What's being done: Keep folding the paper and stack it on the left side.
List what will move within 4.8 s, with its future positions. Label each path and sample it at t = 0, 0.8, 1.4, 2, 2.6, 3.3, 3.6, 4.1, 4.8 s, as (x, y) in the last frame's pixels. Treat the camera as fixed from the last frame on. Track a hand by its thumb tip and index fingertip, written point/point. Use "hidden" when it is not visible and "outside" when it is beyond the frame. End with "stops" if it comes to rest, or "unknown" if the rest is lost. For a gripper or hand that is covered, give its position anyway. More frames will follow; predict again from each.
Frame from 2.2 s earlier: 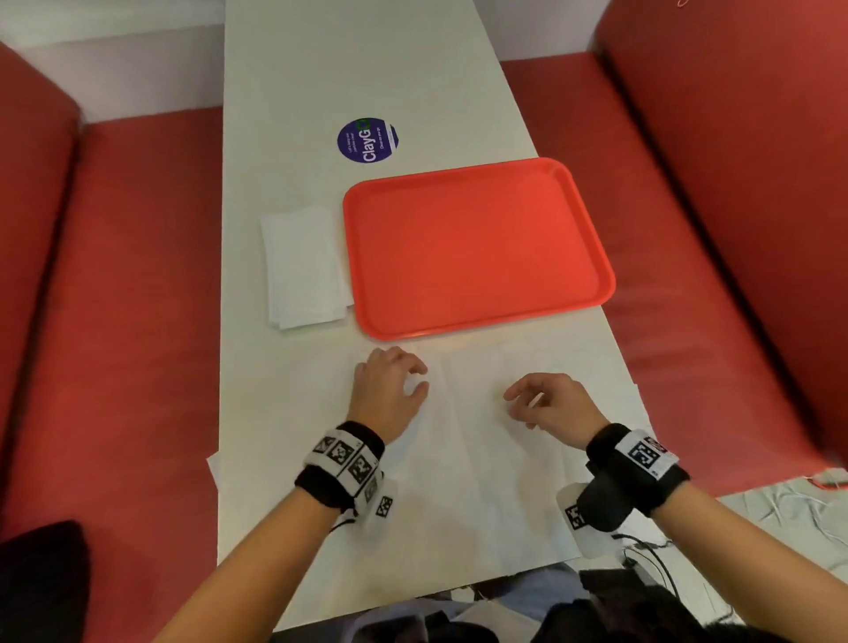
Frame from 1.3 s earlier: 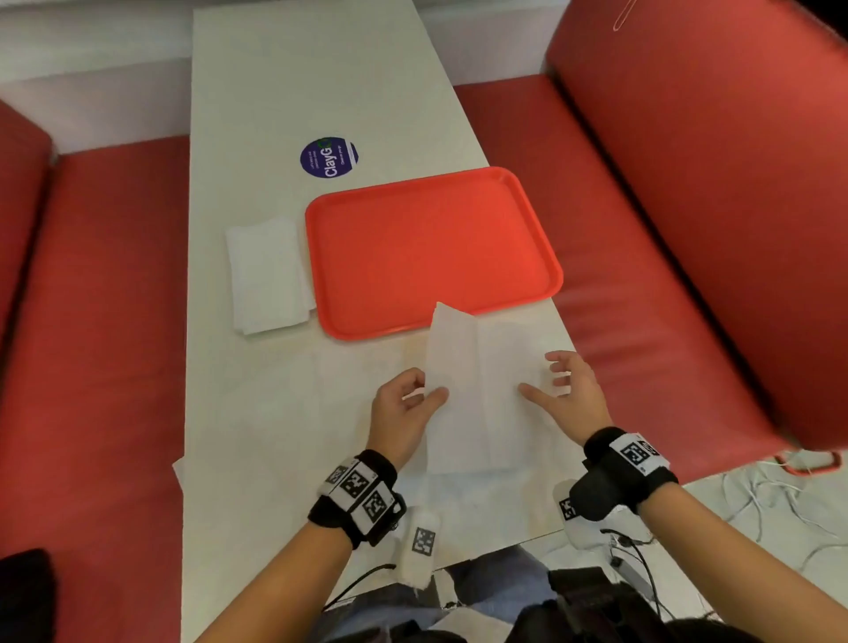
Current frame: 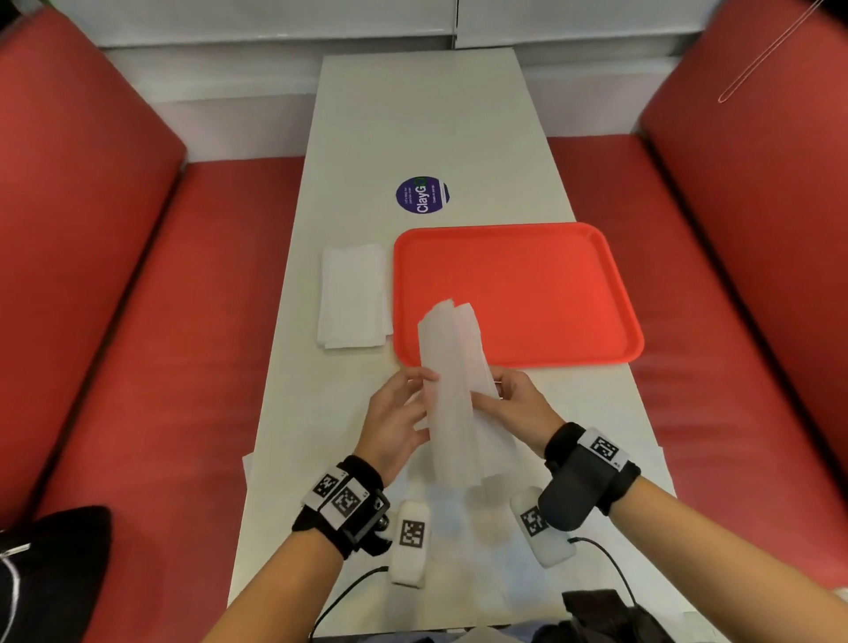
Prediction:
white paper sheet: (460, 394) (357, 285) (345, 296) (345, 296) (345, 296) (345, 296) (345, 296) (345, 296) hidden
white paper sheet: hidden hidden hidden (373, 497) (404, 482) (384, 432) (362, 402) (395, 423) (385, 302)
left hand: (436, 389)/(440, 388) (343, 283)/(332, 268) (361, 389)/(358, 374) (357, 463)/(323, 445) (419, 449)/(380, 447) (373, 420)/(365, 427) (281, 408)/(292, 399) (369, 416)/(376, 411) (359, 307)/(359, 270)
right hand: (461, 392)/(455, 384) (529, 348)/(526, 351) (512, 407)/(508, 407) (446, 481)/(447, 470) (442, 479)/(444, 471) (421, 450)/(428, 438) (408, 393)/(397, 388) (390, 414)/(388, 399) (453, 367)/(450, 362)

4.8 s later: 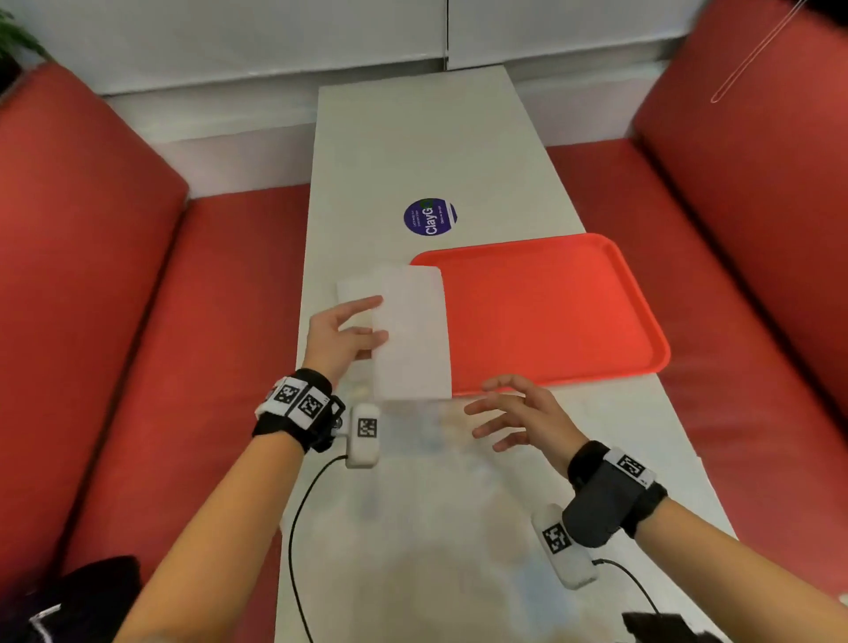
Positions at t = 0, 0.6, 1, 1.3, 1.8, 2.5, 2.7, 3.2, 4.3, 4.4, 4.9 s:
white paper sheet: (411, 333) (375, 325) (374, 326) (374, 326) (374, 326) (374, 326) (374, 326) (374, 326) (374, 326) (374, 326) hidden
white paper sheet: hidden hidden (486, 495) (486, 495) (486, 495) (425, 463) (461, 437) (509, 420) (466, 449) (462, 448) (395, 301)
left hand: (385, 340)/(382, 303) (365, 329)/(358, 307) (479, 468)/(453, 425) (490, 480)/(454, 417) (471, 481)/(452, 453) (386, 472)/(370, 451) (382, 451)/(384, 438) (517, 428)/(501, 399) (430, 409)/(455, 422) (441, 428)/(439, 416) (373, 305)/(363, 264)
right hand: (487, 395)/(483, 390) (589, 395)/(583, 394) (570, 484)/(569, 480) (568, 493)/(567, 483) (522, 476)/(517, 469) (441, 441)/(438, 435) (490, 423)/(488, 412) (481, 442)/(476, 428) (468, 432)/(477, 438) (474, 433)/(476, 434) (533, 405)/(535, 405)

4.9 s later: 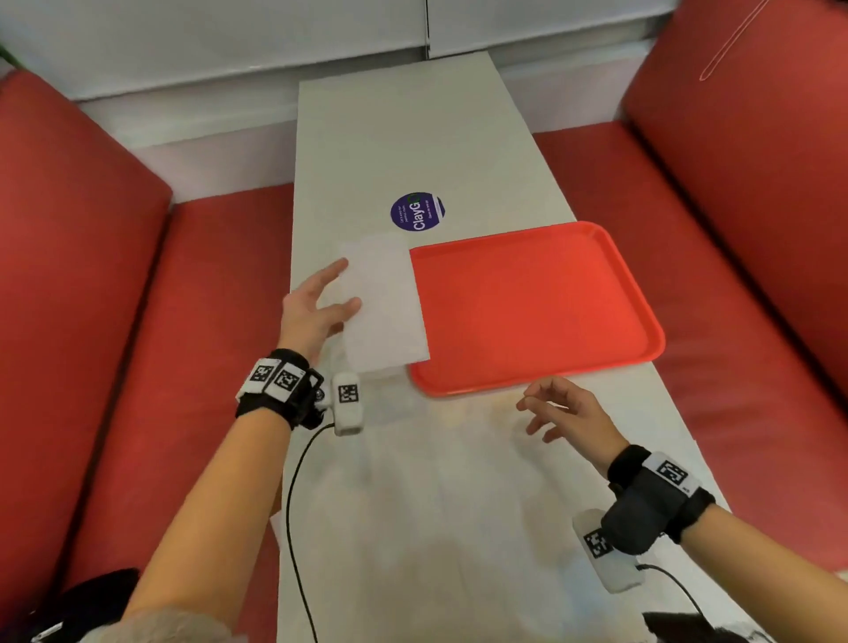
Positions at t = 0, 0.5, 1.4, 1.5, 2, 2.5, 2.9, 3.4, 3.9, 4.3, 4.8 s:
white paper sheet: (380, 302) (366, 323) (370, 332) (370, 332) (370, 332) (370, 332) (370, 332) hidden hidden hidden hidden
white paper sheet: hidden hidden (529, 499) (529, 499) (543, 503) (492, 465) (517, 440) (415, 321) (366, 326) (360, 320) (360, 320)
left hand: (359, 307)/(347, 266) (351, 326)/(345, 296) (485, 476)/(454, 438) (485, 477)/(457, 437) (512, 467)/(505, 448) (454, 477)/(450, 469) (491, 456)/(498, 453) (386, 343)/(384, 305) (343, 329)/(350, 309) (407, 360)/(410, 349) (557, 475)/(544, 467)
right hand: (526, 402)/(529, 401) (568, 383)/(567, 384) (572, 510)/(578, 477) (574, 508)/(580, 476) (572, 476)/(580, 423) (525, 431)/(530, 429) (511, 426)/(509, 421) (517, 362)/(495, 381) (554, 340)/(530, 360) (611, 407)/(610, 409) (589, 510)/(603, 491)

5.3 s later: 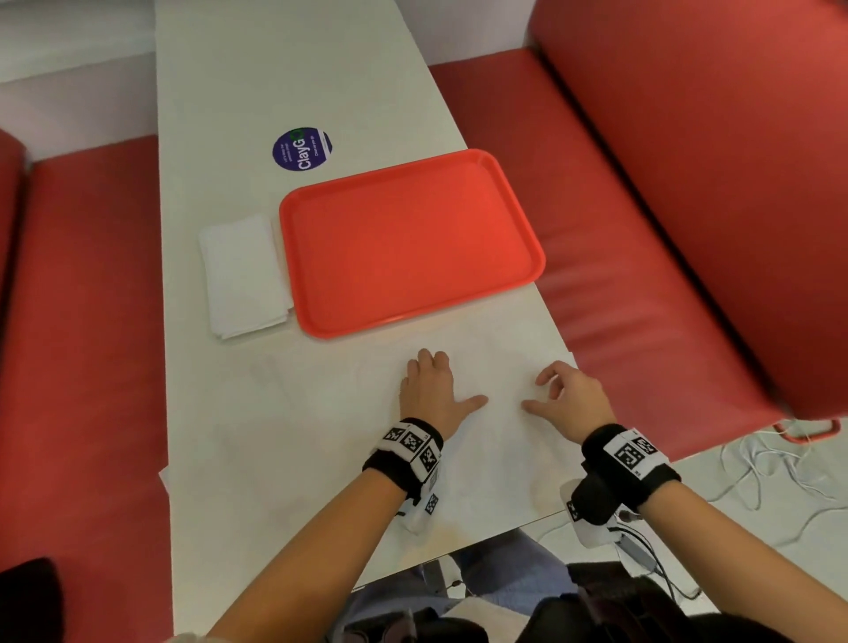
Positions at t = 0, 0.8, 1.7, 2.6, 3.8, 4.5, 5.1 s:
white paper sheet: (497, 418) (458, 353) (380, 368) (285, 278) (240, 276) stops
white paper sheet: hidden hidden hidden hidden (483, 423) (505, 413) (372, 356)
left hand: (483, 394)/(445, 366) (458, 357)/(440, 327) (344, 377)/(336, 371) (264, 295)/(251, 260) (480, 416)/(465, 408) (485, 400)/(465, 392) (318, 347)/(329, 332)
right hand: (524, 404)/(539, 388) (433, 327)/(435, 332) (414, 341)/(411, 327) (380, 286)/(387, 292) (508, 398)/(515, 386) (528, 393)/(518, 385) (430, 316)/(431, 340)

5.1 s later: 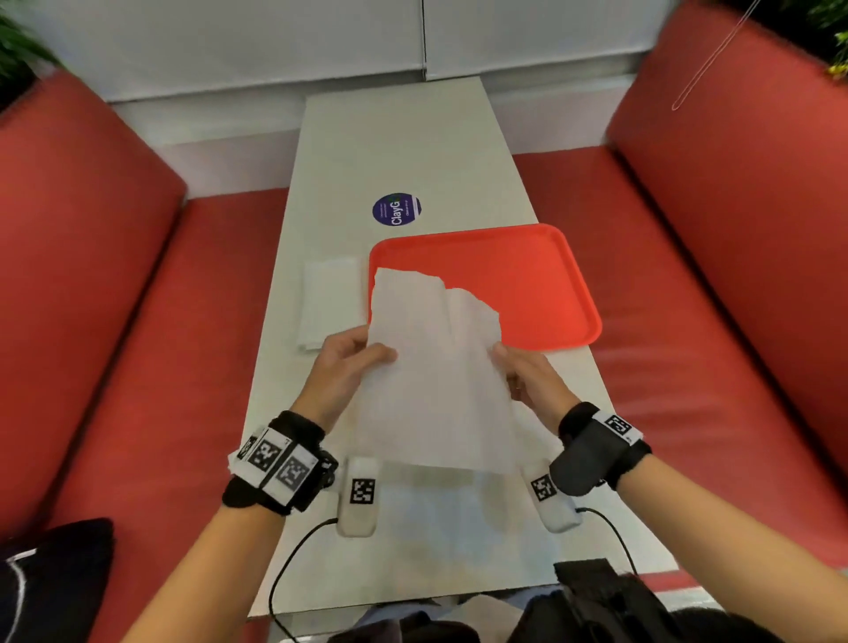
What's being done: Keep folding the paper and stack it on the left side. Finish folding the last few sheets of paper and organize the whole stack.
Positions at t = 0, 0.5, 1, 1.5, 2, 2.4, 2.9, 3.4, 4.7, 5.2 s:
white paper sheet: (435, 374) (406, 364) (402, 342) (335, 280) (334, 299) stops
white paper sheet: hidden hidden hidden hidden hidden hidden (547, 455) (542, 457) (463, 372) (447, 416)
left hand: (395, 354)/(405, 345) (351, 358)/(356, 353) (380, 351)/(372, 320) (326, 287)/(320, 256) (332, 313)/(321, 292) (412, 360)/(432, 348) (544, 449)/(521, 383) (521, 414)/(500, 398) (420, 344)/(434, 353) (413, 399)/(407, 395)
right hand: (488, 351)/(486, 371) (439, 337)/(443, 339) (403, 313)/(397, 310) (416, 289)/(411, 296) (464, 302)/(459, 313) (519, 400)/(521, 400) (579, 475)/(607, 454) (581, 473)/(609, 451) (455, 371)/(453, 355) (483, 394)/(487, 394)

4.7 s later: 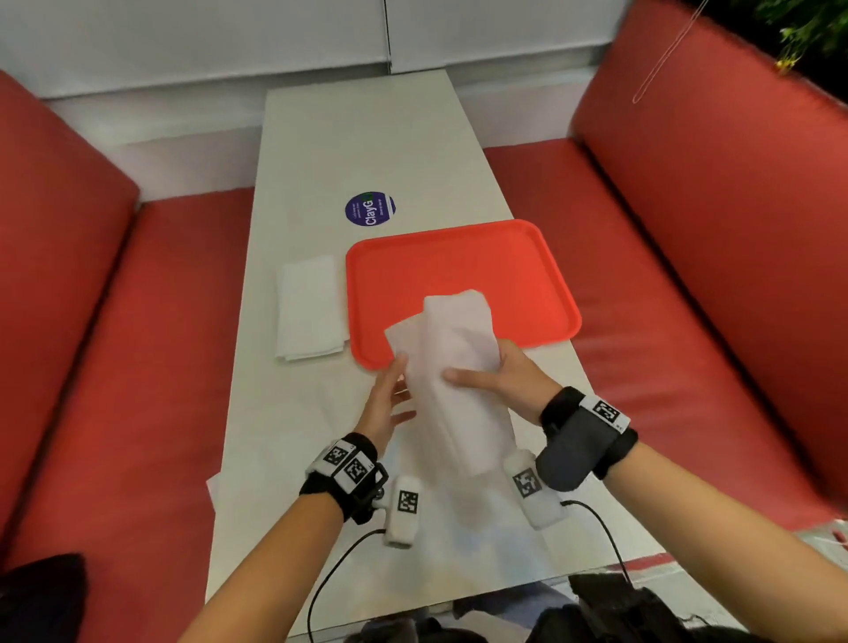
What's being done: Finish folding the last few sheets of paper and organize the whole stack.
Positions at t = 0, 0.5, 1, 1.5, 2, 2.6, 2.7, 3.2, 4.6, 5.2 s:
white paper sheet: (453, 378) (436, 423) (419, 396) (307, 270) (306, 300) (295, 293) stops
white paper sheet: hidden hidden hidden hidden hidden (465, 466) (465, 466) (456, 468) (328, 349) (321, 319)
left hand: (407, 352)/(421, 358) (403, 407)/(396, 403) (393, 370)/(410, 373) (296, 281)/(293, 256) (296, 304)/(290, 284) (453, 459)/(429, 407) (453, 461)/(429, 418) (431, 421)/(427, 414) (295, 342)/(282, 357) (310, 318)/(315, 304)
right hand: (446, 378)/(442, 361) (472, 397)/(476, 396) (440, 383)/(430, 369) (446, 353)/(450, 360) (476, 350)/(478, 359) (488, 473)/(509, 443) (488, 471)/(508, 443) (463, 461)/(477, 433) (364, 317)/(379, 327) (347, 304)/(348, 309)

